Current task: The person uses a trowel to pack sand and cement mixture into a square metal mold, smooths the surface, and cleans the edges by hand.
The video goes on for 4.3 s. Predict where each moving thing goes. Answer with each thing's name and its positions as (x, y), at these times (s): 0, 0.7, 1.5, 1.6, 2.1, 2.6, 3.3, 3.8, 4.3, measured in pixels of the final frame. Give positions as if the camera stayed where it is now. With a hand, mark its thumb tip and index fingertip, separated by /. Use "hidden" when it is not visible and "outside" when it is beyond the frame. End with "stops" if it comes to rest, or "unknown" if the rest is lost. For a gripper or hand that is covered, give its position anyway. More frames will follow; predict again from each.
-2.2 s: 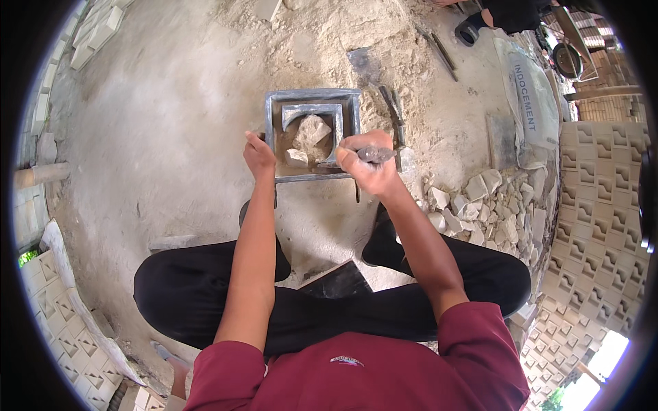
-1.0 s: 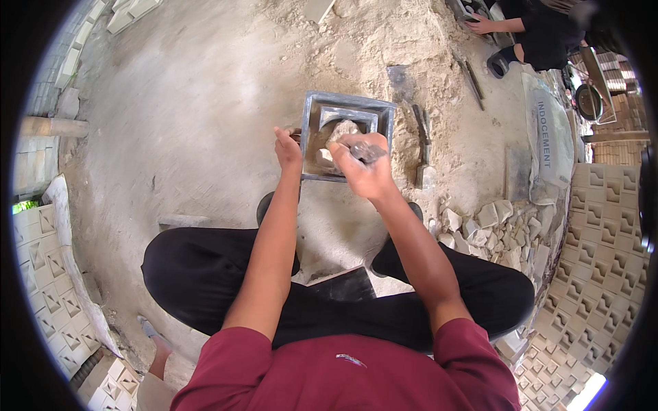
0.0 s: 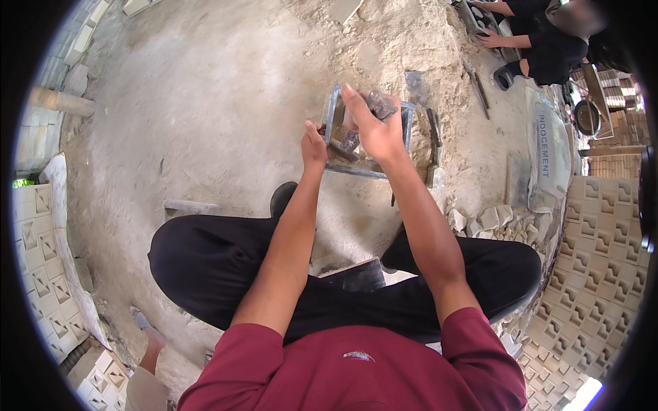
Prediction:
metal tamper with flat head: (364, 123) (368, 117) (363, 101) (369, 93) (353, 70) (348, 82) (357, 119) (367, 124) (360, 107)
left hand: (306, 121)/(327, 128) (297, 125)/(318, 129) (297, 100)/(327, 96) (299, 98)/(328, 94) (305, 101)/(332, 96) (288, 118)/(329, 119) (291, 129)/(319, 129) (287, 131)/(317, 130) (298, 124)/(317, 129)
right hand: (348, 89)/(350, 106) (363, 77)/(358, 107) (365, 71)/(360, 91) (379, 63)/(372, 85) (352, 42)/(355, 62) (339, 56)/(344, 75) (348, 94)/(349, 112) (353, 102)/(356, 121) (352, 81)/(354, 101)

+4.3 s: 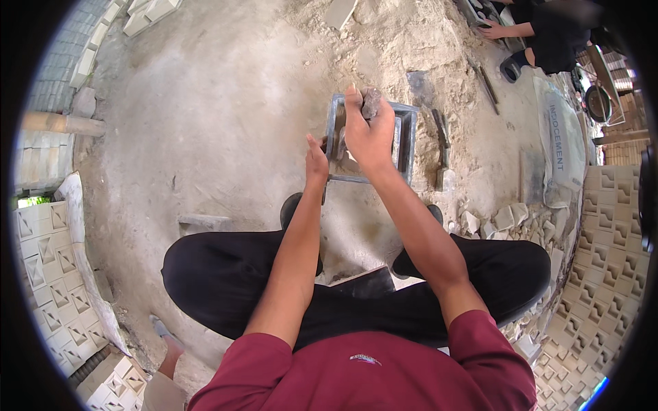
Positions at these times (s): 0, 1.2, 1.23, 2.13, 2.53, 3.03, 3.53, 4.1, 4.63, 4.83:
metal tamper with flat head: (360, 117) (351, 89) (352, 85) (365, 95) (357, 101) (356, 123) (358, 134) (359, 132) (356, 133) (359, 127)
left hand: (307, 134)/(327, 137) (305, 135)/(325, 147) (307, 136)/(326, 149) (308, 134)/(327, 150) (310, 131)/(328, 151) (309, 133)/(326, 151) (302, 135)/(327, 147) (304, 131)/(323, 146) (304, 134)/(328, 148) (304, 135)/(328, 149)
right hand: (349, 91)/(354, 111) (341, 61)/(348, 75) (342, 59)/(348, 73) (354, 62)/(359, 83) (344, 79)/(353, 95) (347, 99)/(354, 113) (350, 104)/(356, 126) (356, 106)/(361, 129) (343, 106)/(348, 126) (344, 103)/(350, 123)

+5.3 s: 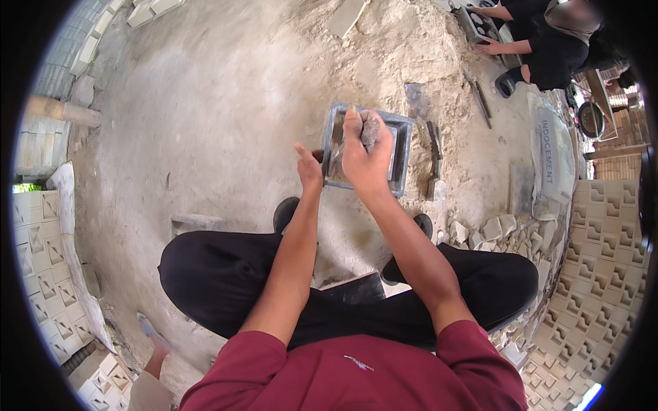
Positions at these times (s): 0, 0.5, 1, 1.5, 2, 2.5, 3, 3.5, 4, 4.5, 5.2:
metal tamper with flat head: (360, 140) (355, 139) (353, 133) (358, 117) (352, 106) (357, 123) (360, 141) (363, 142) (363, 105) (359, 99) (432, 112)
left hand: (298, 142)/(323, 153) (296, 143)/(321, 153) (299, 142)/(324, 151) (302, 141)/(325, 153) (306, 139)/(327, 150) (299, 141)/(320, 151) (298, 143)/(321, 153) (301, 141)/(324, 151) (305, 124)/(334, 133) (302, 118)/(331, 118) (400, 87)/(402, 83)
right hand: (346, 114)/(351, 131) (345, 115)/(349, 133) (345, 112)/(353, 128) (353, 85)/(354, 101) (345, 74)/(352, 93) (351, 96)/(357, 115) (365, 114)/(365, 134) (362, 111)/(361, 128) (362, 73)/(361, 92) (355, 66)/(356, 83) (458, 21)/(449, 51)

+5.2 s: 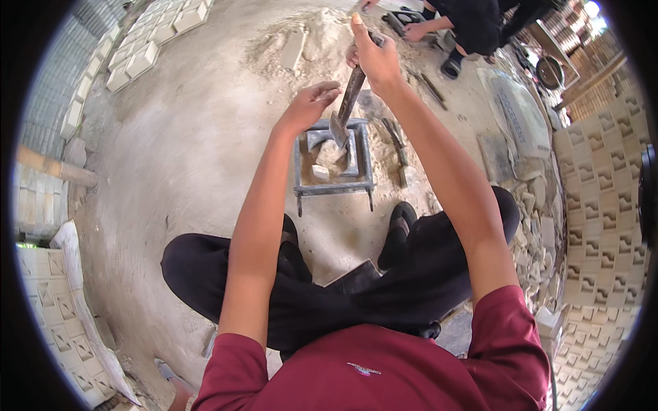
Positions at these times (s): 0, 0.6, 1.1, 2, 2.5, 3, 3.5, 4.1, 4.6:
metal tamper with flat head: (352, 92) (413, 126) (399, 139) (376, 166) (383, 173) stops
wide-bladed trowel with black handle: (369, 104) (369, 104) (369, 104) (369, 104) (369, 104) (371, 106) (370, 101) (352, 101) (351, 112)
left hand: (335, 89)/(339, 88) (408, 125)/(405, 129) (397, 130)/(398, 136) (317, 134)/(309, 122) (310, 131)/(299, 122) (304, 119)/(297, 119) (304, 122)/(296, 119) (304, 124)/(296, 119) (291, 130)/(293, 126)
right hand: (353, 21)/(356, 46) (439, 72)/(424, 88) (403, 150)/(400, 154) (380, 172)/(384, 177) (390, 138)/(392, 137) (385, 130)/(391, 131) (378, 119)/(383, 120) (369, 117)/(376, 121) (373, 118)/(381, 123)

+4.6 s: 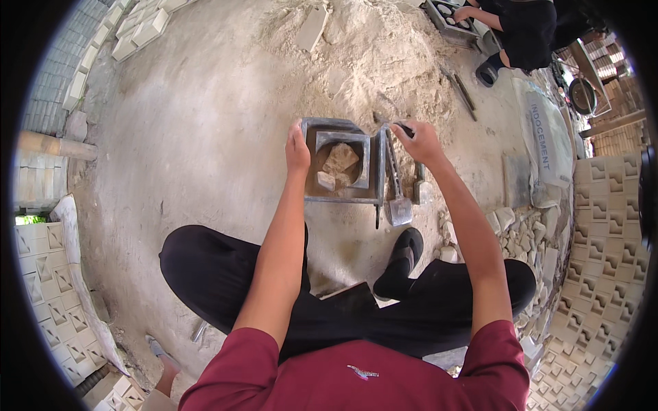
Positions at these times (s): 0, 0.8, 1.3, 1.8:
wide-bladed trowel with black handle: (368, 117) (362, 132) (354, 140) (412, 120)
left hand: (297, 127)/(300, 120) (303, 145)/(301, 135) (298, 144)/(300, 135) (298, 132)/(299, 127)
right hand: (393, 128)/(401, 133) (384, 161)/(393, 160) (383, 168)/(392, 158) (412, 144)/(416, 146)

